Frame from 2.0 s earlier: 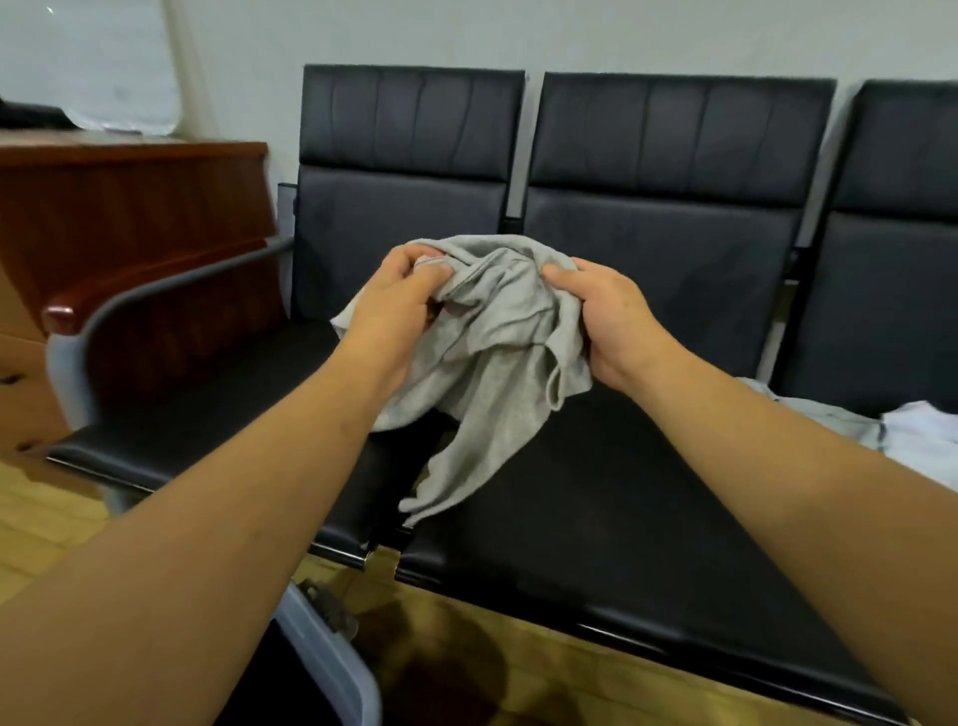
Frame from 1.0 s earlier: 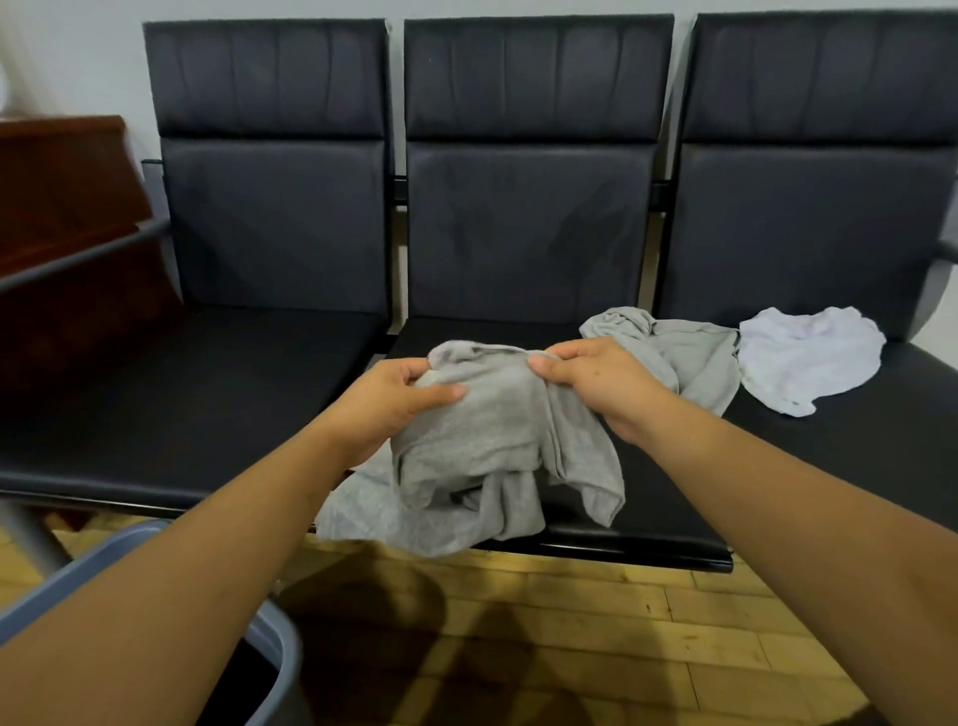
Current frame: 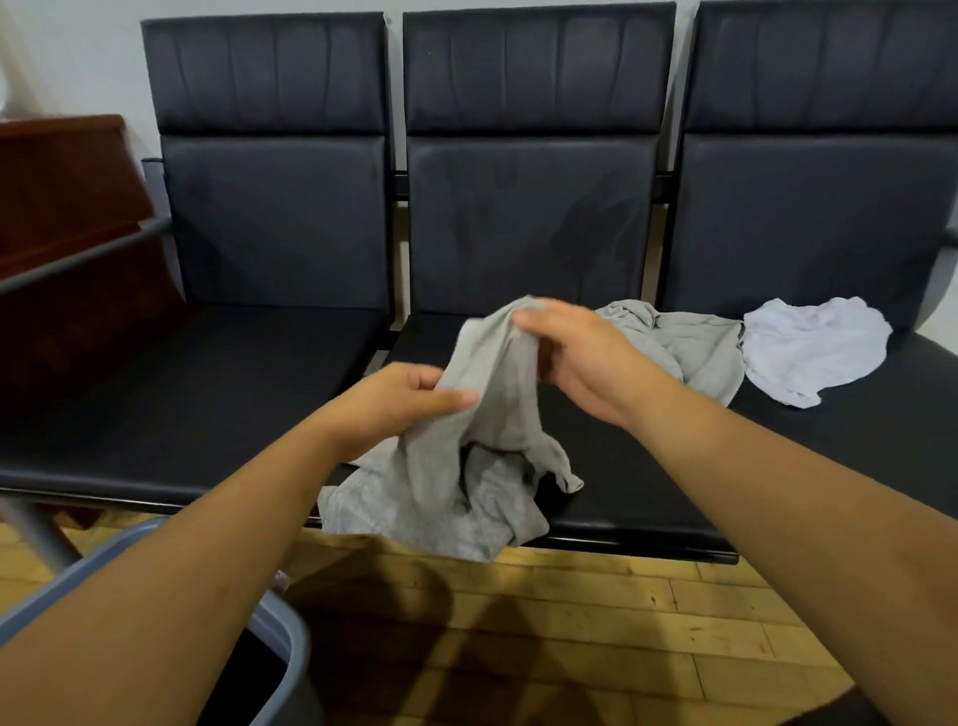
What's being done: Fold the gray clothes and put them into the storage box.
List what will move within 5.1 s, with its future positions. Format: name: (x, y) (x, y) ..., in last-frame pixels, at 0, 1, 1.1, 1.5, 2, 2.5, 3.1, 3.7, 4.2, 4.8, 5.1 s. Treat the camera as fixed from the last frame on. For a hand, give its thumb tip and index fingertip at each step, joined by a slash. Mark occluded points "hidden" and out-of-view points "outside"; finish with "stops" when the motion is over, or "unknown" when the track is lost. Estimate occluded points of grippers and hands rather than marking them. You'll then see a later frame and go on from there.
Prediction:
gray tank top: (467, 449) (483, 424) (481, 423) (482, 381) (462, 255) (472, 330) (492, 342) (460, 294) (451, 285) (529, 385) (497, 388)
left hand: (476, 397)/(474, 409) (375, 330)/(397, 319) (378, 321)/(396, 311) (359, 187)/(370, 179) outside outside (418, 358)/(383, 356) (304, 78)/(292, 60) (428, 7)/outside (488, 220)/(504, 235) (460, 281)/(475, 282)
right hand: (516, 318)/(499, 321) (579, 294)/(582, 302) (578, 292)/(577, 298) (595, 182)/(563, 187) outside outside/(480, 34) (632, 40)/(606, 34) (692, 28)/(659, 25) (444, 28)/(461, 99) (527, 153)/(541, 190) (529, 287)/(511, 316)

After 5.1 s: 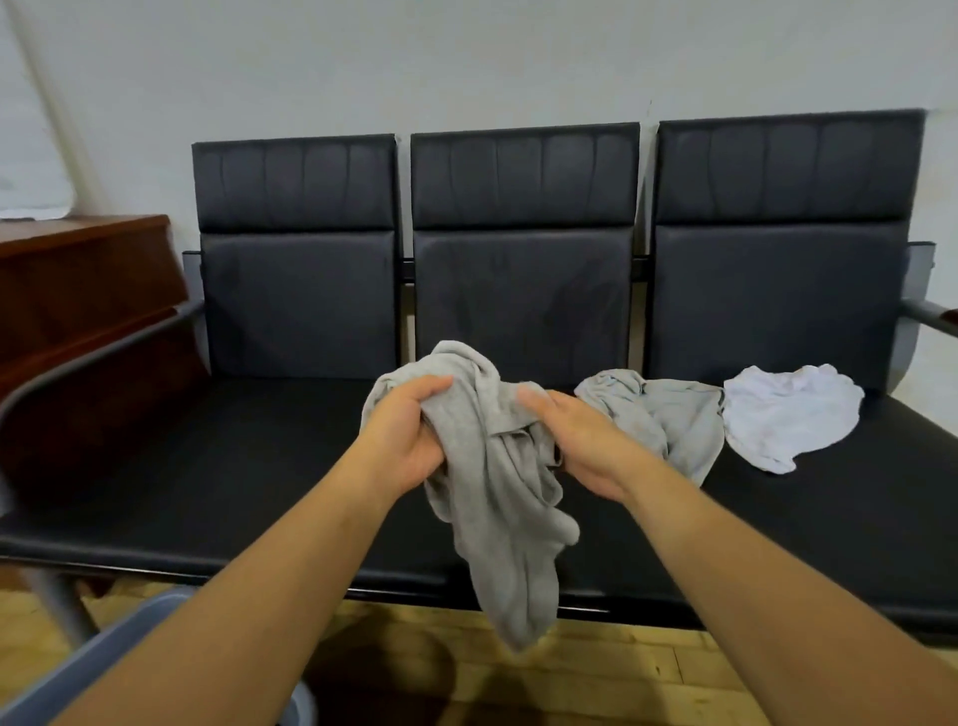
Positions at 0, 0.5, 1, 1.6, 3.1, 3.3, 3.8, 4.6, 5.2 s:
gray tank top: (486, 472) (473, 505) (440, 525) (480, 543) (473, 502) (465, 501) (486, 421) (481, 444) (496, 315)
left hand: (454, 383)/(468, 378) (426, 437)/(421, 438) (356, 473)/(338, 478) (407, 497)/(409, 496) (346, 377)/(358, 385) (359, 332)/(353, 335) (315, 273)/(331, 268) (369, 321)/(365, 321) (364, 321)/(378, 289)
right hand: (510, 388)/(499, 406) (576, 409)/(564, 398) (607, 421)/(590, 420) (519, 507)/(535, 507) (589, 398)/(586, 392) (596, 393)/(585, 387) (662, 263)/(642, 270) (602, 310)/(594, 301) (630, 273)/(620, 269)

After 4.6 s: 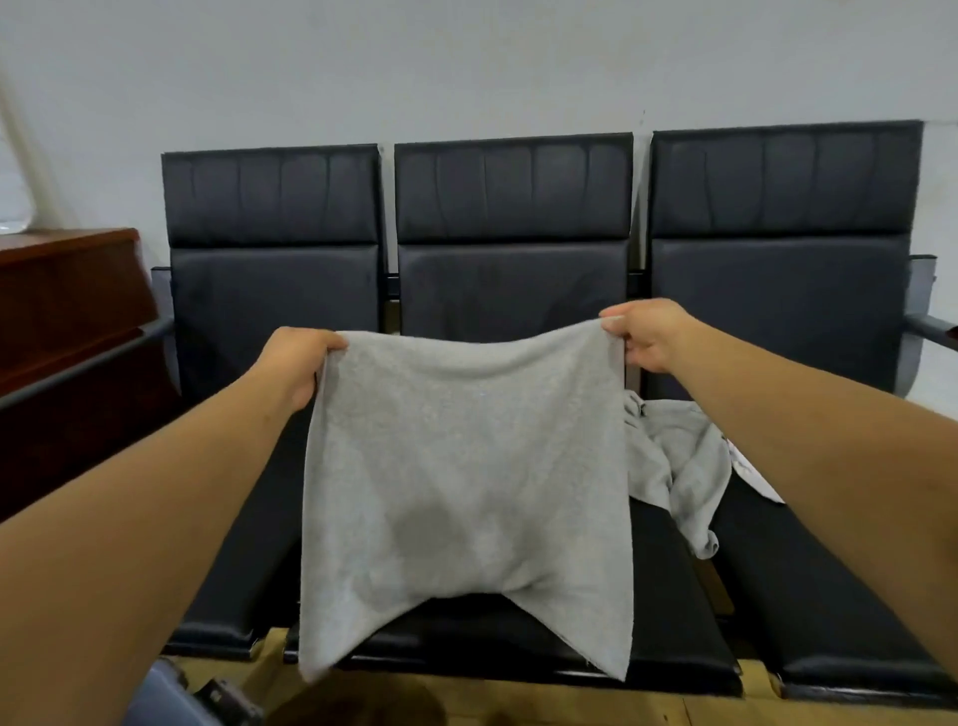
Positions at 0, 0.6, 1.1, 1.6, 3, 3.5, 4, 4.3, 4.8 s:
gray tank top: (472, 479) (486, 337) (477, 523) (476, 540) (497, 566) (503, 579) (497, 570) (496, 477) (504, 508)
left hand: (346, 344)/(341, 344) (341, 345)/(355, 310) (365, 576)/(345, 587) (313, 618)/(321, 599) (417, 497)/(401, 485) (392, 451)/(375, 454) (385, 420)/(384, 420) (373, 381)/(376, 380) (358, 491)/(365, 496)
right hand: (601, 329)/(591, 319) (631, 289)/(620, 285) (605, 551)/(626, 556) (612, 583)/(607, 583) (597, 482)/(610, 475) (600, 444)/(607, 444) (601, 430)/(599, 433) (610, 395)/(609, 391) (638, 504)/(643, 500)

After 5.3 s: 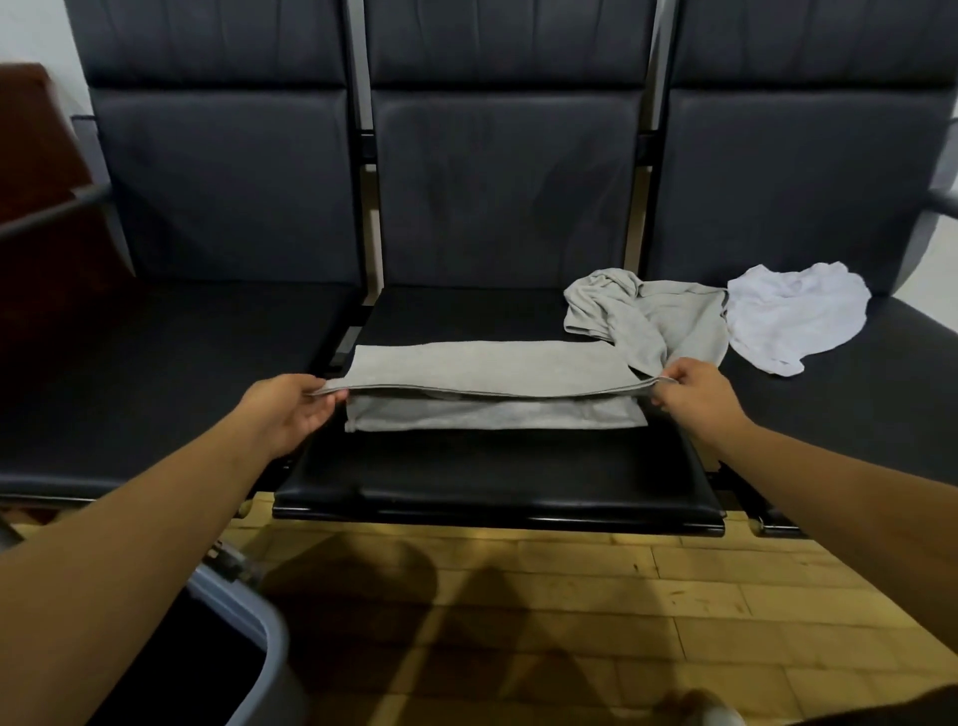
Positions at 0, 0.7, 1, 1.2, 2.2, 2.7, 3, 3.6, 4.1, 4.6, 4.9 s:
gray tank top: (494, 383) (499, 391) (473, 399) (436, 432) (512, 447) (521, 435) (522, 435) (441, 406) (81, 506) (78, 706) (108, 705)
left hand: (323, 386)/(330, 385) (383, 414)/(362, 417) (340, 417)/(338, 417) (299, 439)/(301, 445) (553, 377)/(553, 382) (457, 400)/(438, 410) (481, 391)/(454, 413) (385, 381)/(401, 380) (50, 479)/(79, 481) (24, 698)/(34, 709) (61, 711)/outside
right hand: (657, 386)/(658, 393) (528, 443)/(524, 406) (503, 461)/(501, 420) (454, 491)/(466, 462) (550, 364)/(533, 392) (582, 423)/(587, 421) (570, 419)/(584, 421) (501, 342)/(490, 347) (182, 400)/(200, 426) (166, 615)/(177, 591) (181, 625)/(191, 591)

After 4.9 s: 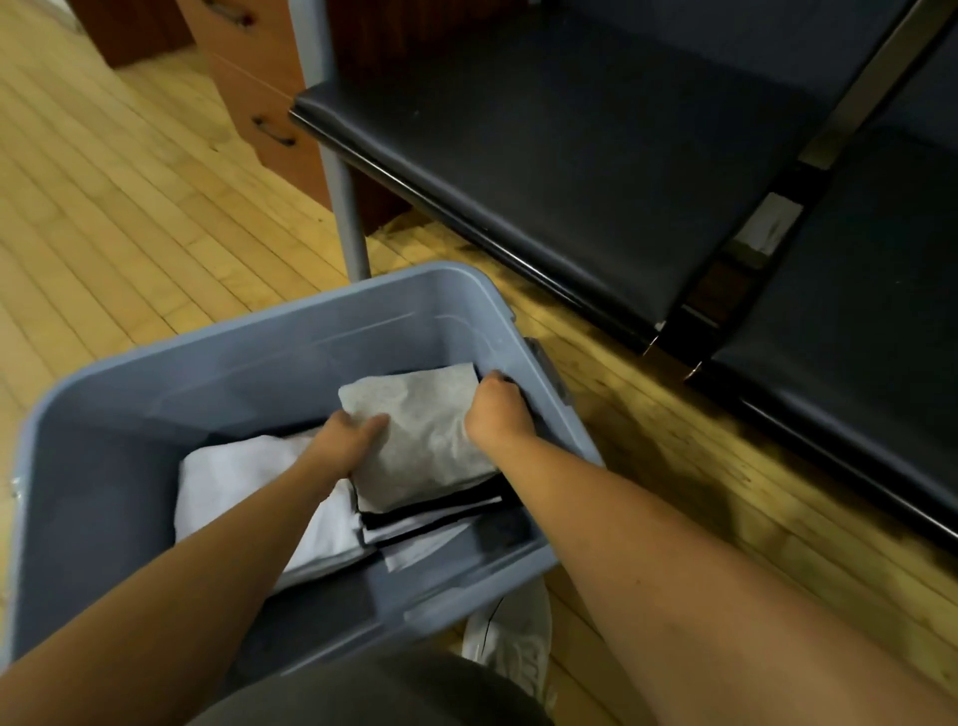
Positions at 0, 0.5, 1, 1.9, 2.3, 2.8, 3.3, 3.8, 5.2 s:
gray tank top: (422, 434) (442, 430) stops
left hand: (382, 409)/(367, 426) (418, 246)/(425, 263) outside outside outside outside outside outside outside
right hand: (483, 403)/(493, 375) (593, 255)/(588, 279) outside outside unknown

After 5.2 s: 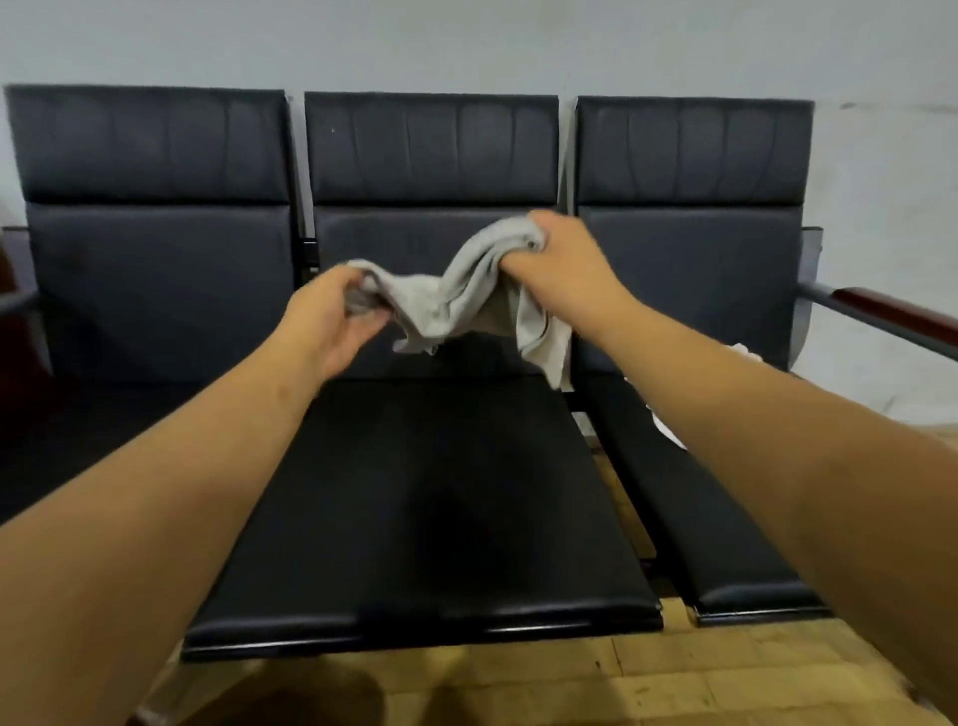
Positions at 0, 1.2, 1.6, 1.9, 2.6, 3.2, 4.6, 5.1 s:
gray sleeveless shirt: (467, 296) (415, 571) (405, 580) (416, 587) (450, 610) (448, 577) (428, 501) (415, 264)
left hand: (370, 282)/(377, 277) (338, 542)/(315, 528) (319, 551)/(301, 525) (291, 554)/(261, 546) (328, 510)/(334, 519) (250, 435)/(253, 433) (231, 341)/(229, 333) (245, 175)/(251, 170)
right hand: (506, 254)/(516, 259) (472, 534)/(487, 505) (482, 556)/(495, 568) (520, 520)/(554, 498) (530, 497)/(526, 497) (559, 410)/(553, 418) (585, 317)/(585, 312) (586, 182)/(588, 177)

